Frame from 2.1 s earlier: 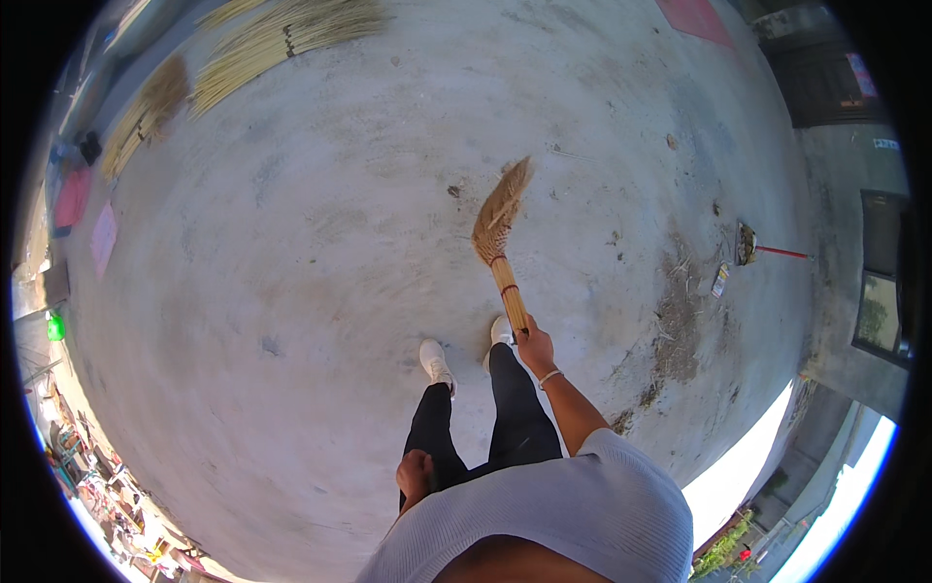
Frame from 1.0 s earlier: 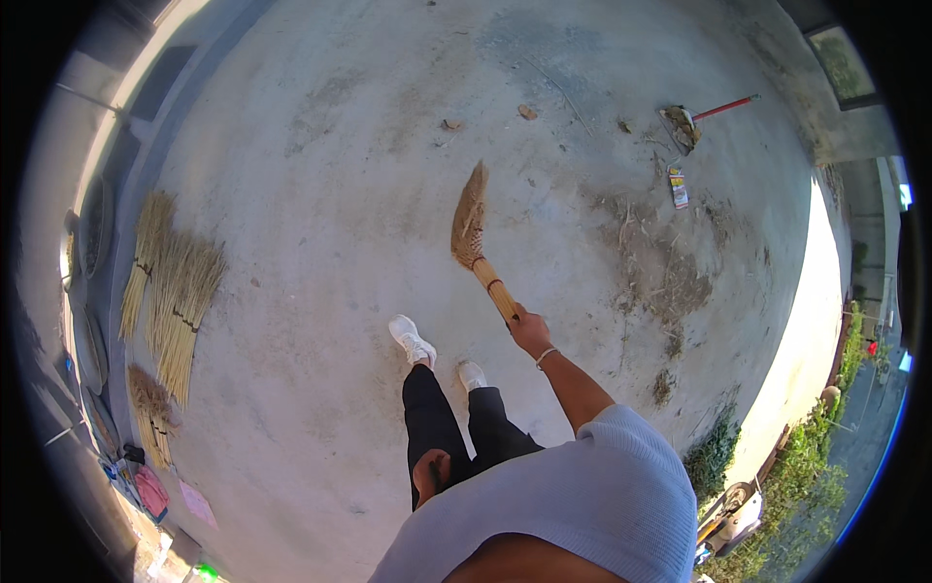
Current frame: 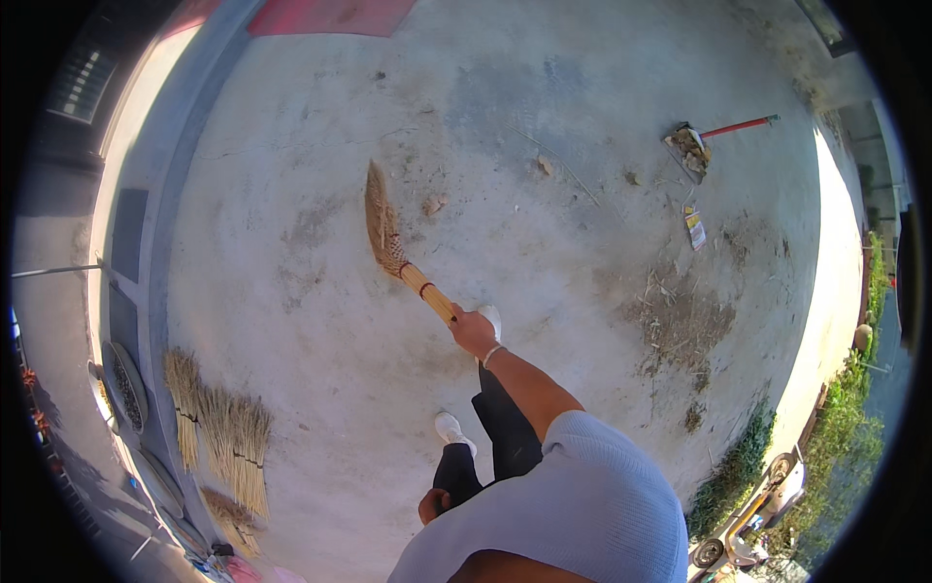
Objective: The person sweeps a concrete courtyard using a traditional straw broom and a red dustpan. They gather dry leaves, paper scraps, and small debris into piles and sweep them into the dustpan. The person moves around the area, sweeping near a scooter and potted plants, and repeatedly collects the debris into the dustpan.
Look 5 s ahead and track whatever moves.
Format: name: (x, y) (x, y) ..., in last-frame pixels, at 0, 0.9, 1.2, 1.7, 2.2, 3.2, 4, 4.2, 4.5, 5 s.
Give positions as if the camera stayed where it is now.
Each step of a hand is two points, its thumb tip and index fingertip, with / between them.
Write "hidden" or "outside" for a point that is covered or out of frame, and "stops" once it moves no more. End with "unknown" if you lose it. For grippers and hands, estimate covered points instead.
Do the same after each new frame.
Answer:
straw hand broom: (399, 262) (509, 163) (385, 121) (529, 126) (415, 64) (725, 259) (655, 269) (713, 255) (734, 273) (664, 339)
colorful printed packet: (695, 227) (695, 227) (695, 227) (695, 227) (695, 227) (760, 306) (749, 336) stops
pile of dirt, straw and dry leaves: (679, 318) (679, 318) (679, 318) (679, 318) (679, 318) (711, 307) (725, 310) (727, 311) (734, 314) (728, 319)
left hand: (450, 496)/(446, 496) (452, 358)/(448, 357) (416, 283)/(413, 287) (409, 239)/(404, 246) (395, 250)/(390, 250) (583, 197)/(581, 193) (693, 137)/(692, 135) (701, 137)/(699, 136) (698, 139)/(698, 139) (697, 159)/(697, 159)
right hand: (456, 321)/(457, 306) (543, 226)/(547, 217) (432, 155)/(432, 152) (535, 170)/(541, 171) (441, 93)/(439, 92) (707, 292)/(708, 297) (660, 251)/(655, 248) (709, 236)/(705, 236) (719, 253)/(715, 258) (668, 314)/(662, 315)

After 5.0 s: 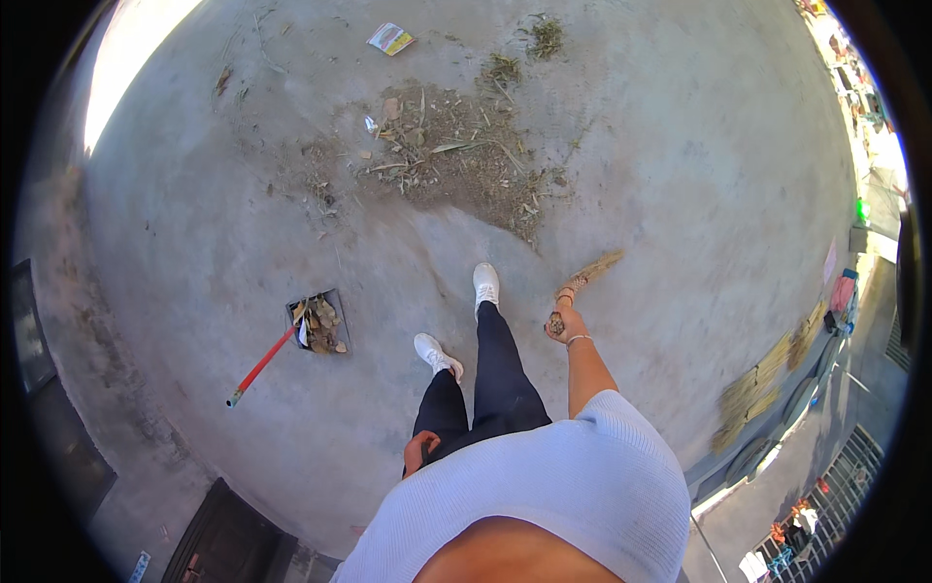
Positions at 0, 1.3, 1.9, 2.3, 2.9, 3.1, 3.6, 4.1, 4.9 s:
straw hand broom: (574, 286) (485, 101) (595, 40) (476, 28) outside outside outside outside outside
pile of dirt, straw and dry leaves: (444, 153) (427, 109) (427, 92) (425, 97) (410, 123) stops
left hand: (432, 445)/(432, 444) (423, 293)/(420, 293) (475, 226)/(472, 227) (538, 154)/(531, 153) (477, 44)/(475, 46) (463, 34)/(460, 35) (433, 2)/(430, 5) outside outside
right hand: (551, 307)/(554, 308) (521, 154)/(521, 148) (589, 59)/(592, 64) (511, 61)/(514, 58) outside (447, 3)/(454, 3) outside outside outside

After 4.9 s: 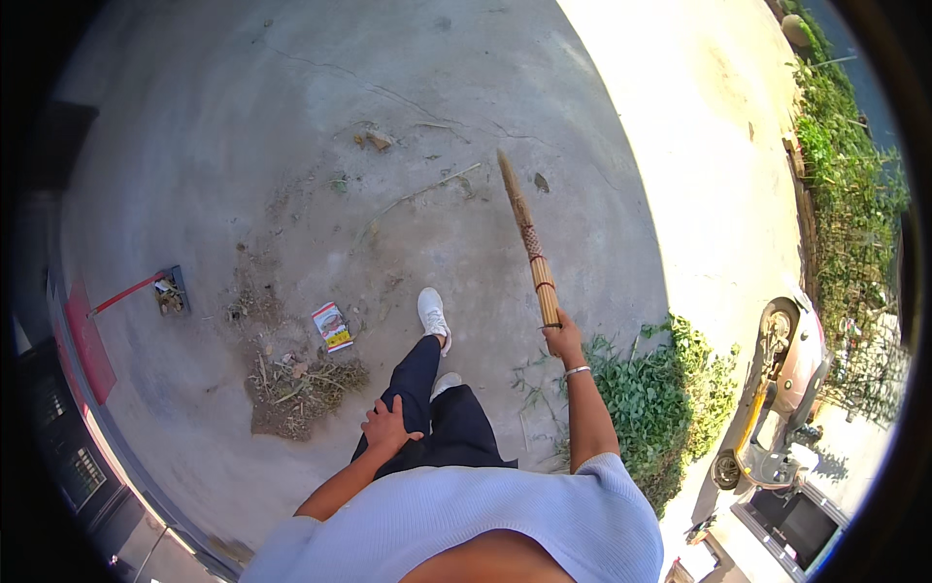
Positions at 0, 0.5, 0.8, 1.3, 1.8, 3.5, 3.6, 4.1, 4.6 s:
straw hand broom: (530, 242) (410, 226) (410, 146) (323, 212) (259, 183) (218, 350) (214, 352) (142, 240) (124, 219)
left hand: (418, 434)/(395, 397) (414, 405)/(387, 376) (431, 381)/(404, 365) (448, 353)/(419, 360) (417, 359)/(397, 378) (241, 261)/(255, 265) (238, 266)/(252, 269) (149, 343)/(153, 347) (88, 304)/(104, 305)
right hand: (544, 326)/(554, 310) (448, 283)/(453, 274) (476, 193)/(476, 171) (374, 232)/(373, 222) (297, 199)/(301, 188) (208, 312)/(213, 309) (204, 313)/(209, 309) (142, 192)/(144, 188) (125, 188)/(126, 185)

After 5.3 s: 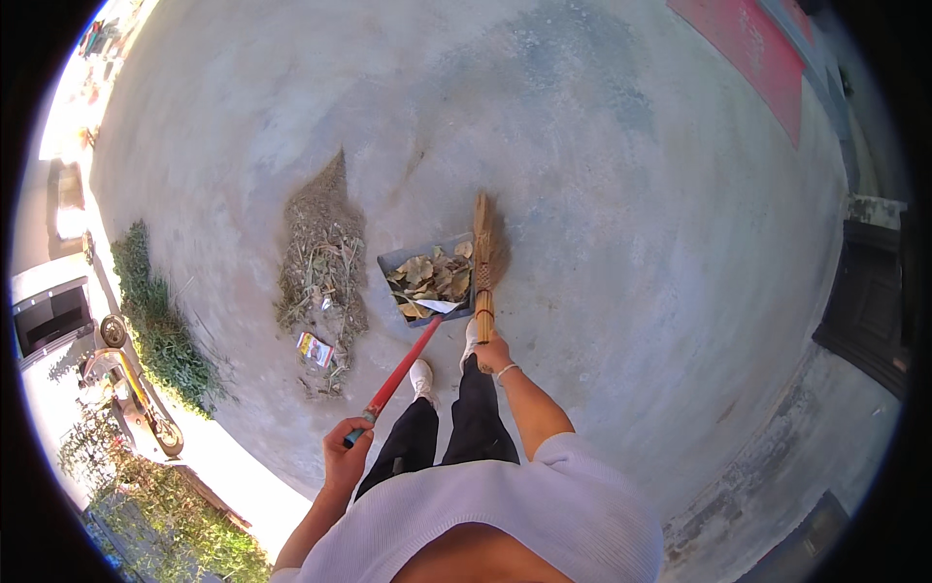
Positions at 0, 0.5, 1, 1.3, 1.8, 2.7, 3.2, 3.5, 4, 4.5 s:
straw hand broom: (484, 274) (483, 144) (353, 223) (316, 224) (283, 367) (298, 392) (303, 335) (249, 294) (299, 287) (336, 233)
dustpan with long red handle: (430, 287) (311, 322) (381, 393) (417, 410) (435, 405) (438, 400) (427, 407) (400, 409) (378, 367) (384, 353)
colorful printed packet: (315, 348) (315, 348) (315, 348) (315, 348) (315, 348) (315, 348) (315, 348) (315, 348) (349, 317) (381, 324)
pile of dirt, straw and dry leaves: (322, 262) (322, 262) (322, 262) (322, 262) (322, 262) (322, 262) (289, 290) (277, 294) (281, 271) (296, 258)
left hand: (368, 434)/(370, 430) (309, 443)/(307, 436) (352, 479)/(352, 478) (381, 483)/(380, 486) (452, 432)/(447, 437) (445, 468)/(447, 473) (419, 479)/(420, 482) (374, 466)/(373, 469) (340, 439)/(339, 444) (344, 415)/(343, 419)
right hand: (477, 346)/(490, 334) (512, 209)/(518, 198) (398, 257)/(399, 248) (366, 217)/(358, 206) (312, 337)/(309, 340) (323, 373)/(325, 372) (338, 314)/(338, 311) (295, 256)/(277, 251) (346, 244)/(338, 243) (403, 231)/(391, 216)

